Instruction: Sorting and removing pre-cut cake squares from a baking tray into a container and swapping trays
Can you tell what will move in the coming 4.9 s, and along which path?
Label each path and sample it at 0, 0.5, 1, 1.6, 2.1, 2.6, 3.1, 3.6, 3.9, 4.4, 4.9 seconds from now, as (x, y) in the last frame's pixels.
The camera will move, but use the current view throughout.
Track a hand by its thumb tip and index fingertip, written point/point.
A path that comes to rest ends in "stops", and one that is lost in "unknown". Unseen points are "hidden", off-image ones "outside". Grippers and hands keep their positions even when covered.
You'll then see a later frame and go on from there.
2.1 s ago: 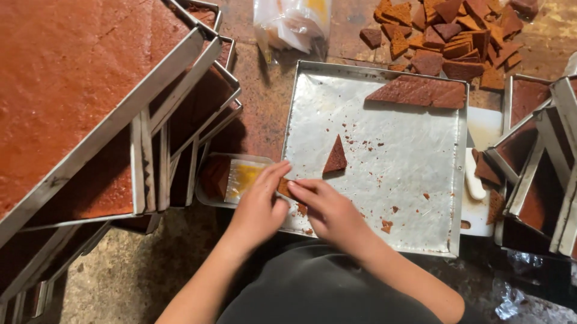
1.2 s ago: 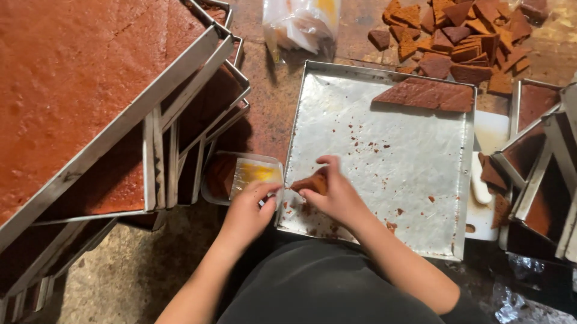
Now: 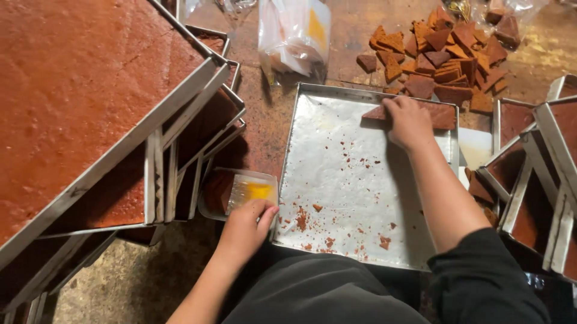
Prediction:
triangular cake piece: (379, 113) (353, 171) (352, 190) (343, 213) (343, 207) (352, 182) (357, 174) (357, 174) (357, 174) (357, 164) (320, 202)
triangular cake piece: (398, 108) (370, 167) (374, 177) (367, 180) (365, 199) (372, 196) (372, 206) (397, 186) (323, 213) (342, 195) (342, 195)
left hand: (276, 211)/(275, 210) (264, 212)/(274, 193) (260, 211)/(269, 189) (262, 214)/(274, 192) (261, 212)/(276, 194) (262, 211)/(277, 195) (263, 209)/(279, 192) (274, 212)/(288, 184) (309, 224)/(328, 192) (301, 223)/(320, 188) (300, 214)/(314, 184)
right hand: (393, 130)/(384, 103) (364, 185)/(366, 162) (353, 203)/(356, 187) (354, 221)/(340, 189) (360, 209)/(357, 188) (364, 197)/(370, 195) (373, 193)/(369, 189) (387, 195)/(394, 180) (333, 223)/(322, 211) (363, 186)/(357, 165) (329, 210)/(332, 201)

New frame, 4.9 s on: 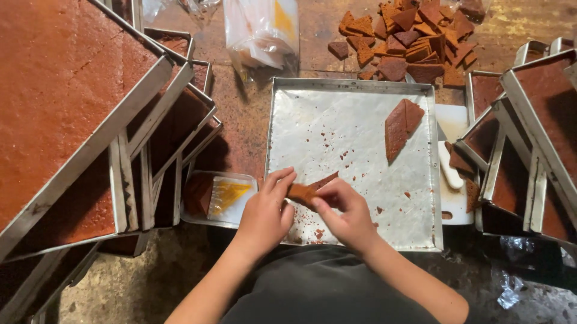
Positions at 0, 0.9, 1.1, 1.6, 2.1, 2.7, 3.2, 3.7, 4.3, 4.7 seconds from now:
triangular cake piece: (325, 181) (325, 181) (315, 188) (332, 200) (348, 217) hidden hidden hidden hidden hidden
triangular cake piece: (393, 145) (393, 145) (393, 145) (393, 145) (393, 145) (393, 145) (393, 145) (360, 183) (309, 189) (327, 193)
triangular cake piece: (396, 120) (396, 120) (396, 120) (396, 120) (396, 120) (396, 120) (396, 120) (354, 159) (352, 184) (326, 221)
left hand: (285, 208)/(296, 176) (260, 207)/(257, 204) (262, 216)/(251, 203) (262, 213)/(258, 211) (253, 208)/(260, 201) (289, 218)/(298, 189) (253, 221)/(251, 221) (248, 205)/(247, 201) (297, 202)/(309, 178) (307, 225)/(323, 213)
right hand: (313, 200)/(314, 191) (415, 137)/(436, 121) (326, 190)/(319, 175) (332, 209)/(332, 196) (343, 209)/(342, 201) (311, 218)/(294, 207) (425, 117)/(429, 100) (366, 173)/(361, 163) (320, 210)/(315, 189) (341, 201)/(330, 189)

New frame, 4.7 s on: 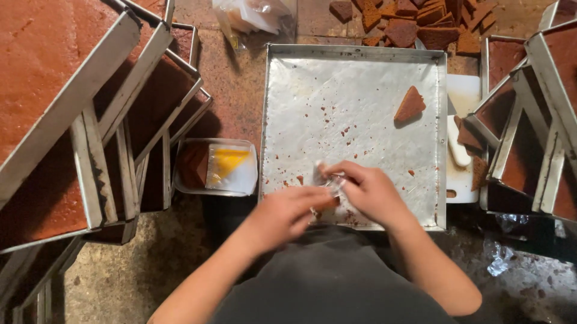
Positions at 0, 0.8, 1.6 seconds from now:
triangular cake piece: (326, 203) (370, 200) (348, 164)
left hand: (306, 207)/(323, 195) (259, 182)/(264, 175) (298, 206)/(314, 191)
right hand: (342, 181)/(330, 169) (357, 216)/(362, 194) (366, 163)/(353, 143)

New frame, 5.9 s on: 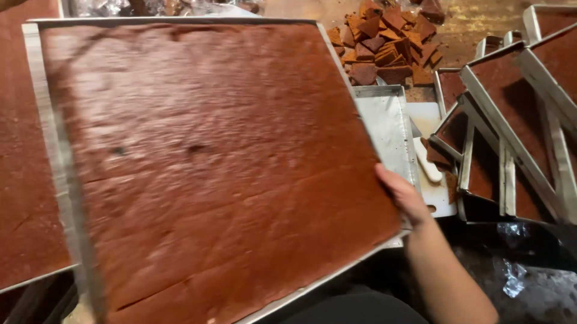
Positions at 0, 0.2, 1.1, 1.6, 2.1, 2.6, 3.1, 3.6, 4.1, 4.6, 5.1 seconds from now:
metal tray full of cake: (216, 162) (321, 165) (347, 154) (345, 160) (343, 164) stops
triangular cake piece: hidden hidden hidden hidden hidden hidden (302, 222) (341, 183) (412, 104) (392, 130) (323, 150)
triangular cake piece: hidden hidden hidden hidden hidden hidden (290, 205) (332, 194) stops
right hand: (378, 173)/(364, 170) (447, 179)/(426, 181) (348, 243)/(349, 233) (310, 247)/(303, 245) (268, 247)/(253, 223) (274, 249)/(262, 232) (306, 219)/(311, 202) (351, 195)/(353, 178) (409, 114)/(466, 76) (385, 138)/(429, 89) (328, 164)/(310, 100)

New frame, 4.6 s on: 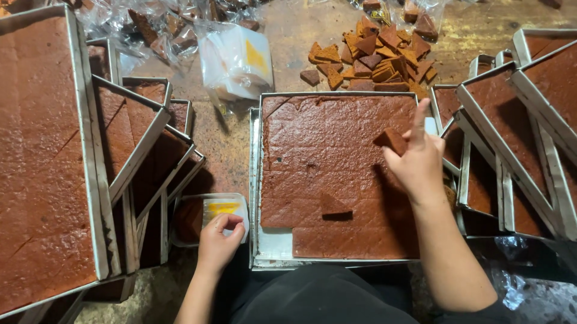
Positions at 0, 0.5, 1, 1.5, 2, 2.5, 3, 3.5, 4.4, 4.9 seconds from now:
triangular cake piece: (391, 141) (324, 161) (296, 189) (271, 221) (373, 47) hidden hidden hidden hidden hidden
triangular cake piece: (334, 205) (334, 205) (334, 205) (334, 205) (334, 205) (333, 208) (298, 198) hidden hidden hidden
triangular cake piece: hidden hidden hidden hidden hidden hidden hidden (269, 218) (314, 201) (347, 138)
clear plastic wrapper: hidden hidden hidden (265, 219) (364, 64) hidden hidden hidden hidden hidden
clear plastic wrapper: hidden hidden hidden hidden hidden (227, 224) (306, 209) hidden hidden hidden
clear plastic wrapper: hidden hidden hidden hidden hidden hidden hidden (228, 223) (269, 216) (347, 132)
left hand: (238, 226)/(241, 225) (238, 226)/(240, 227) (238, 227)/(244, 216) (265, 233)/(265, 201) (251, 229)/(243, 215) (241, 228)/(243, 222) (298, 252)/(319, 232) (247, 228)/(244, 229) (263, 232)/(277, 207) (254, 227)/(256, 216)
right hand: (385, 148)/(427, 101) (330, 175)/(311, 112) (300, 207)/(293, 182) (292, 237)/(278, 222) (374, 168)/(402, 136) (331, 222)/(326, 196) (314, 219)/(309, 204) (278, 229)/(256, 190) (335, 212)/(329, 198) (349, 188)/(349, 163)

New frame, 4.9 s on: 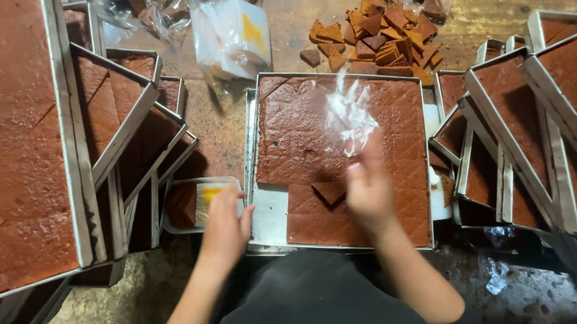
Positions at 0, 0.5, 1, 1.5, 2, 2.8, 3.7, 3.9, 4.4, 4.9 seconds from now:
triangular cake piece: (329, 192) (336, 188) (278, 198) (362, 101) hidden hidden hidden hidden hidden hidden
triangular cake piece: hidden hidden hidden hidden (291, 224) (355, 164) hidden hidden hidden hidden
triangular cake piece: hidden hidden hidden hidden hidden (329, 198) (328, 198) (330, 211) (298, 197) hidden
clear plastic wrapper: hidden hidden hidden hidden hidden hidden (217, 201) (221, 199) (298, 199) hidden
left hand: (247, 212)/(249, 201) (225, 211)/(230, 206) (266, 218)/(272, 189) (244, 209)/(241, 200) (243, 213)/(239, 211) (241, 210)/(248, 196) (234, 212)/(233, 214) (236, 213)/(244, 201) (281, 236)/(295, 214) (233, 214)/(232, 213)
right hand: (347, 174)/(348, 148) (335, 198)/(332, 184) (305, 219)/(290, 197) (326, 196)/(316, 168) (288, 250)/(284, 229) (357, 181)/(359, 174) (333, 208)/(330, 173) (328, 220)/(320, 200) (313, 197)/(299, 170) (298, 214)/(287, 189)

